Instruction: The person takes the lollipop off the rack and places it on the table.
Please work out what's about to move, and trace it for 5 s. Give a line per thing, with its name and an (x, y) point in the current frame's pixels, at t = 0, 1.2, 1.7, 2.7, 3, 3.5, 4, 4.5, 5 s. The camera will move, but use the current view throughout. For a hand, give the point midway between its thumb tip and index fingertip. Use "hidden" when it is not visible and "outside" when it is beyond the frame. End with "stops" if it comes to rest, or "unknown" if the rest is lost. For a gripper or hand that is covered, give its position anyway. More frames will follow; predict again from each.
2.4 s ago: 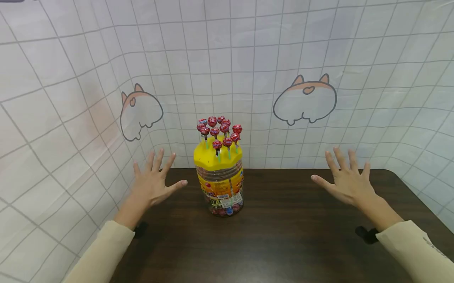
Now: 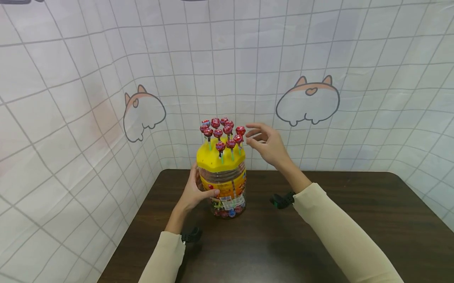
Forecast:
red lollipop with white stick: (240, 131) (243, 125) (255, 130) (270, 154) (270, 159) (271, 169) (269, 177) (267, 181) (267, 182)
right hand: (245, 133) (243, 127) (253, 131) (267, 155) (268, 160) (269, 169) (266, 177) (264, 181) (265, 181)

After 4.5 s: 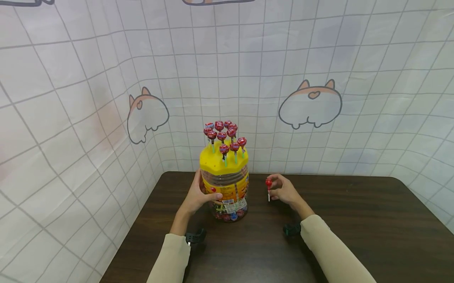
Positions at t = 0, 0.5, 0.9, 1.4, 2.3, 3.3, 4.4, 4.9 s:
pink-red lollipop with green stick: (242, 142) (242, 142) (242, 142) (242, 142) (242, 142) (242, 142) (242, 142) (247, 132)
right hand: (266, 183) (267, 184) (266, 184) (266, 186) (265, 186) (254, 150) (242, 143) (245, 135)

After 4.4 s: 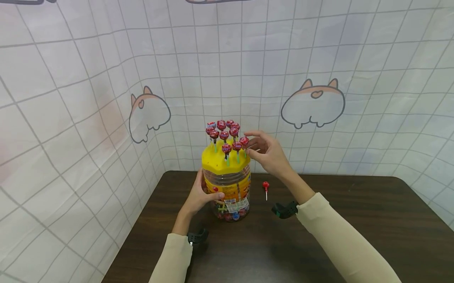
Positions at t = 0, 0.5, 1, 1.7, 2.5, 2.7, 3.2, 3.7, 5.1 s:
pink-red lollipop with green stick: (244, 141) (249, 132) (257, 138) (267, 150) (273, 166) (274, 171) (274, 179) (275, 182) (275, 184)
right hand: (244, 142) (248, 134) (254, 138) (263, 150) (269, 166) (270, 170) (271, 179) (272, 182) (271, 183)

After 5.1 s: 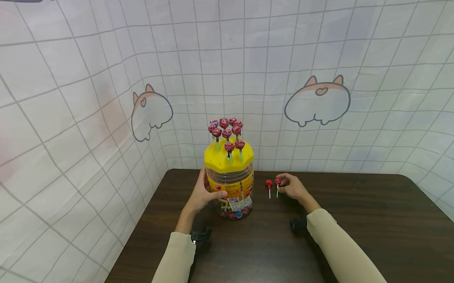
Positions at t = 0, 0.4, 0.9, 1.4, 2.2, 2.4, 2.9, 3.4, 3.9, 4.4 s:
dark red lollipop with green stick: (240, 145) (240, 145) (240, 145) (240, 145) (240, 145) (240, 145) (252, 138) (277, 151) (285, 154) (289, 158)
right hand: (274, 181) (274, 183) (275, 183) (269, 158) (240, 146) (240, 145) (250, 141) (272, 152) (281, 156) (285, 159)

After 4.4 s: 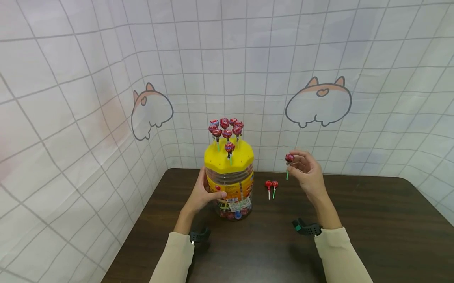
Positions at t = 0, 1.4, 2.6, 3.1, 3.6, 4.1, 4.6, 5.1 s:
dark red lollipop with green stick: (289, 159) (288, 180) (288, 187) (285, 185) (285, 185) (285, 184) (284, 186) (281, 185)
right hand: (285, 160) (285, 181) (284, 187) (283, 185) (282, 184) stops

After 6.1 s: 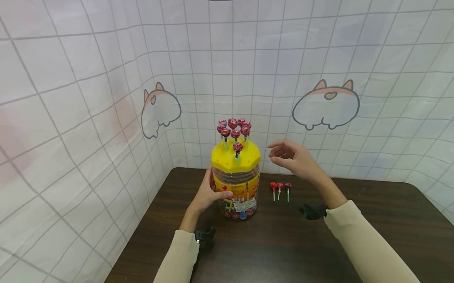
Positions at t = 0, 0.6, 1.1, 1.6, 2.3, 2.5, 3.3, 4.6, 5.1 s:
purple-red lollipop with green stick: (238, 148) (238, 148) (236, 149) (238, 146) (252, 140) (259, 143) (281, 154) (297, 170) (299, 179)
right hand: (267, 153) (241, 149) (235, 150) (235, 147) (248, 142) (254, 145) (275, 155) (291, 172) (293, 179)

